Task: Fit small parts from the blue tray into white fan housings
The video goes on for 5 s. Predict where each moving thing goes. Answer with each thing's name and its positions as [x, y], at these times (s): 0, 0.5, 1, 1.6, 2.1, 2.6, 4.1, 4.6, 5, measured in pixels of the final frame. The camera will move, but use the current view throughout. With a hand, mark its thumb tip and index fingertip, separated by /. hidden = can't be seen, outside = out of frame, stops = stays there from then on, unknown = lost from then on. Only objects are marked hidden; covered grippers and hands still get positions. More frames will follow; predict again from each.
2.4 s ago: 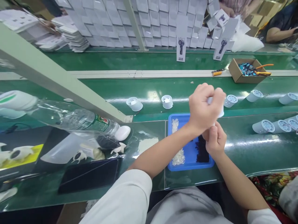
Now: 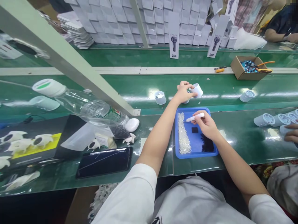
white pen-shaped tool: [195, 117] [211, 112] [209, 112] [200, 117] [204, 116] [207, 116] [209, 113] [209, 109] [204, 112]
white fan housing: [197, 91] [188, 74] [189, 75] [190, 77] [193, 81] [191, 80] [228, 91] [209, 83] [180, 99]
left hand: [195, 96]/[194, 91] [190, 69]/[183, 71] [190, 68]/[181, 72] [191, 71]/[183, 74] [193, 77]/[185, 78] [192, 75]/[184, 76] [213, 76]/[202, 92] [212, 85]/[201, 82] [187, 100]/[189, 93]
right hand: [194, 117]/[193, 117] [209, 109]/[209, 112] [208, 109]/[207, 113] [197, 116]/[198, 117] [200, 114]/[201, 117] [204, 114]/[203, 116] [204, 114]/[200, 113] [208, 111]/[204, 109] [202, 115]/[205, 113]

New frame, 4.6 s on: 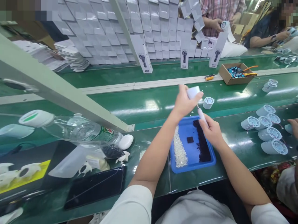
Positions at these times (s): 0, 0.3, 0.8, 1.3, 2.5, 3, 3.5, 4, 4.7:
white pen-shaped tool: [202, 116] [197, 120] [189, 126] [195, 125] [205, 116] [209, 115] [200, 118] [206, 113] [204, 113]
white fan housing: [194, 94] [172, 110] [186, 107] [209, 103] stops
white fan housing: [167, 112] [167, 112] [189, 94] [173, 84] [187, 97] [194, 102] [199, 104] [204, 99] [186, 92]
left hand: [200, 94]/[190, 92] [181, 109]/[182, 102] [190, 95]/[187, 95] [172, 75]/[172, 79] [188, 88]/[186, 91] [196, 93]/[194, 97] [199, 92]/[191, 103] [208, 97]/[200, 99] [190, 97]/[182, 89]
right hand: [200, 119]/[197, 116] [195, 123]/[198, 120] [188, 126]/[188, 125] [191, 123]/[195, 126] [206, 119]/[206, 116] [209, 116]/[206, 111] [198, 120]/[193, 122] [207, 115]/[199, 119] [203, 115]/[198, 119]

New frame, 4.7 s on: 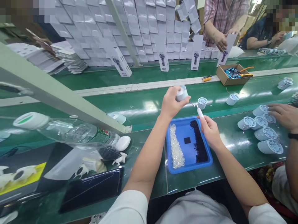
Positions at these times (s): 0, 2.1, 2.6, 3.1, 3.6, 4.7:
white pen-shaped tool: [200, 114] [191, 127] [191, 128] [188, 128] [190, 128] [186, 129]
white fan housing: [182, 93] [182, 108] stops
white fan housing: [117, 118] [148, 114] [154, 112] [154, 112] [154, 111] [156, 111]
left hand: [187, 98]/[178, 91] [160, 108]/[156, 107] [163, 109]/[162, 104] [164, 108]/[163, 103] [164, 108]/[163, 102] [166, 109]/[166, 103]
right hand: [200, 116]/[195, 119] [186, 128]/[190, 129] [189, 125]/[191, 126] [186, 128]/[187, 128] [188, 126]/[189, 127] [185, 129]/[186, 128]

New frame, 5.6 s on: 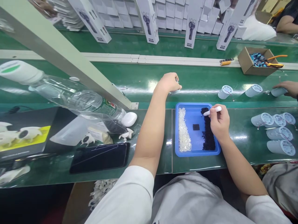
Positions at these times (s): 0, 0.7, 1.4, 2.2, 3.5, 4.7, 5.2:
white pen-shaped tool: [212, 111] [211, 114] [218, 110] [220, 105] [214, 104] [201, 115] [207, 116]
white fan housing: [175, 88] [176, 87] [196, 78] [208, 86] [215, 79] [195, 93] [195, 93]
white fan housing: hidden [124, 90] [124, 90] [124, 90] [124, 90] [159, 94] [168, 89]
left hand: [179, 90]/[179, 83] [180, 90]/[180, 84] [195, 67]/[194, 73] [209, 79]/[205, 84] [217, 72]/[207, 73] [169, 94]/[165, 92] [173, 90]/[172, 86]
right hand: [212, 108]/[210, 110] [208, 110]/[209, 115] [221, 110]/[220, 109] [222, 107]/[219, 103] [212, 108]/[209, 106] [200, 114]/[200, 113] [204, 112]/[206, 115]

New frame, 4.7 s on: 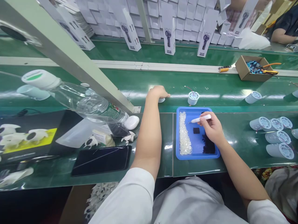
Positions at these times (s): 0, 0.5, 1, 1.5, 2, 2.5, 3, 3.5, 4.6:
white pen-shaped tool: [201, 119] [207, 119] [213, 115] [213, 115] [210, 120] [213, 114] [217, 109] stops
white fan housing: [161, 98] [170, 94] [175, 77] [180, 66] [184, 65] [196, 84] [203, 92] [206, 92] [219, 91]
left hand: [170, 99]/[166, 97] [174, 95]/[173, 91] [177, 77]/[173, 70] [181, 58]/[169, 56] [185, 51]/[182, 55] [193, 73]/[195, 76] [203, 84]/[202, 87] [207, 86]/[204, 89] [227, 88]/[213, 89]
right hand: [199, 118]/[200, 117] [204, 116]/[205, 119] [210, 112]/[211, 114] [209, 112]/[210, 114] [206, 117]/[207, 118] [215, 114]/[214, 113] [220, 111]/[216, 106] [220, 111]/[216, 106] [217, 111]/[209, 109]

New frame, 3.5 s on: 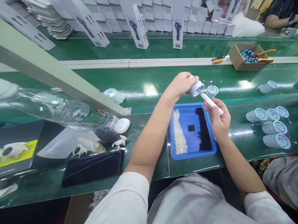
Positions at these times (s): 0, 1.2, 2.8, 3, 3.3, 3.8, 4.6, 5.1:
white pen-shaped tool: [212, 104] [211, 104] [198, 117] [197, 117] [197, 118] [200, 115] [210, 111] [207, 112]
white fan housing: [196, 86] [210, 84] [179, 93] stops
white fan housing: [114, 96] [114, 96] [114, 96] [114, 96] [147, 98] [154, 93] [168, 85] [168, 71]
left hand: [199, 79]/[196, 83] [220, 81]/[205, 83] unknown
right hand: [214, 106]/[210, 100] [210, 106]/[203, 104] [195, 114]/[196, 117] [194, 115]/[194, 117] [194, 115]/[195, 116] [195, 114]/[198, 117] [207, 106]/[209, 112] [203, 108]/[205, 112]

